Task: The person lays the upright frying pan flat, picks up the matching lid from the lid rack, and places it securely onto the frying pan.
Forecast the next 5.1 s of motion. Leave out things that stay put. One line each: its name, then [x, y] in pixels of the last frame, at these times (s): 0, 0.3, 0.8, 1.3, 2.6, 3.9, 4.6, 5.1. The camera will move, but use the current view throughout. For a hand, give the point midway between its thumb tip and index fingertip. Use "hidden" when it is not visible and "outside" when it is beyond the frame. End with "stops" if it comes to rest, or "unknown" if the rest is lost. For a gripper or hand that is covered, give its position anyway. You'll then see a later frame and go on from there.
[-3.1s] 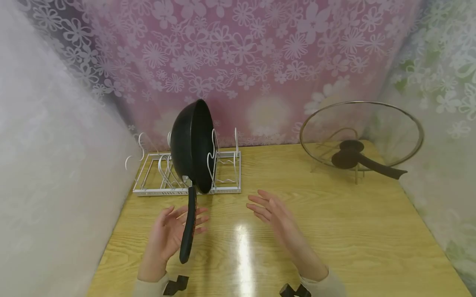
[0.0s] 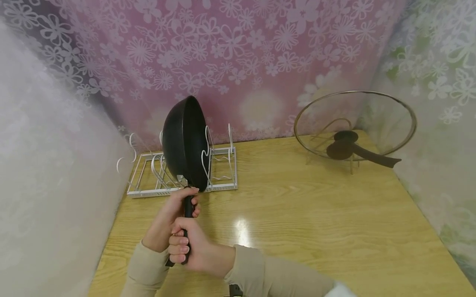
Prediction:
black frying pan: [185, 144] [185, 144] [183, 138] [182, 134] [173, 121] [166, 107] [168, 104] [170, 104]
right hand: [185, 232] [186, 233] [186, 233] [186, 235] [180, 236] [172, 246] [175, 253] [178, 254]

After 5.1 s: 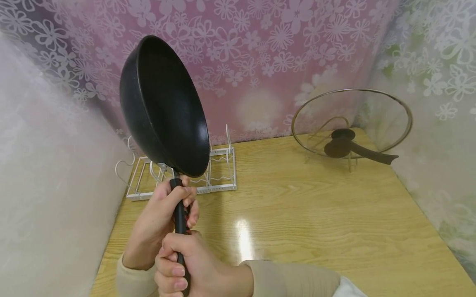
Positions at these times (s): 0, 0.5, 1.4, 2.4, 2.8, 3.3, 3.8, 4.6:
black frying pan: [166, 107] [171, 106] [179, 107] [187, 112] [192, 117] [195, 118] [202, 122] [212, 126]
left hand: [196, 191] [201, 187] [207, 184] [211, 182] [212, 181] [214, 179] [213, 180] [206, 183]
right hand: [176, 256] [181, 253] [187, 250] [189, 245] [190, 244] [191, 245] [190, 245] [200, 261]

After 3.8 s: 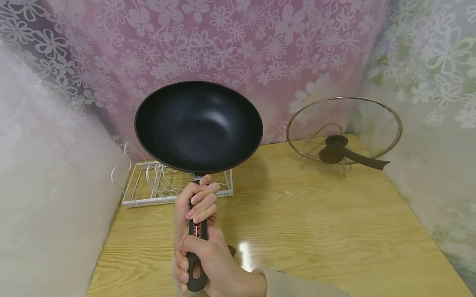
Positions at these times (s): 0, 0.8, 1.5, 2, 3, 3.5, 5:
black frying pan: [199, 128] [208, 131] [208, 134] [209, 132] [221, 133] [228, 135] [259, 155]
left hand: [209, 184] [202, 187] [198, 187] [197, 187] [200, 188] [197, 192] [207, 205]
right hand: [186, 249] [196, 265] [282, 155] [281, 119] [287, 122] [298, 130] [332, 172]

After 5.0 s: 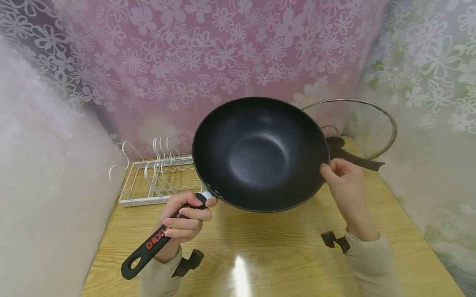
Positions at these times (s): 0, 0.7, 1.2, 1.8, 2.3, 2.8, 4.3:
black frying pan: [260, 154] [273, 173] [280, 187] [281, 197] [279, 204] [278, 207] [276, 208]
left hand: [209, 202] [216, 214] [222, 219] [226, 224] stops
right hand: [330, 172] [339, 200] [343, 218] [337, 228] [331, 233] [328, 237] [322, 240]

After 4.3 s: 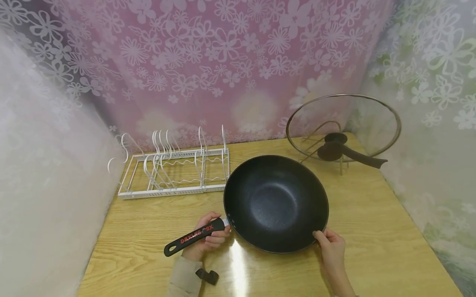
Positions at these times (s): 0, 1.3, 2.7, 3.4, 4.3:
left hand: [228, 222] [231, 230] [274, 149] [300, 141] [320, 153]
right hand: [321, 237] [332, 221] [364, 154] [349, 149] [352, 157]

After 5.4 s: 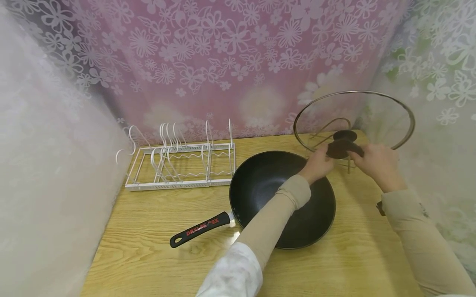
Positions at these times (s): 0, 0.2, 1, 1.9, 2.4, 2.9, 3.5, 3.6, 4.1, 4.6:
glass lid with black handle: [354, 126] [355, 124] [372, 108] [394, 91] [399, 91] [391, 101] [362, 122] [354, 129] [326, 151] [314, 158]
left hand: [334, 150] [335, 150] [339, 144] [334, 152] [305, 169] [258, 187] [227, 211] [226, 214] [224, 221] [224, 222]
right hand: [359, 155] [361, 154] [372, 146] [391, 144] [394, 155] [388, 170] [360, 183] [356, 191] [345, 206] [336, 201]

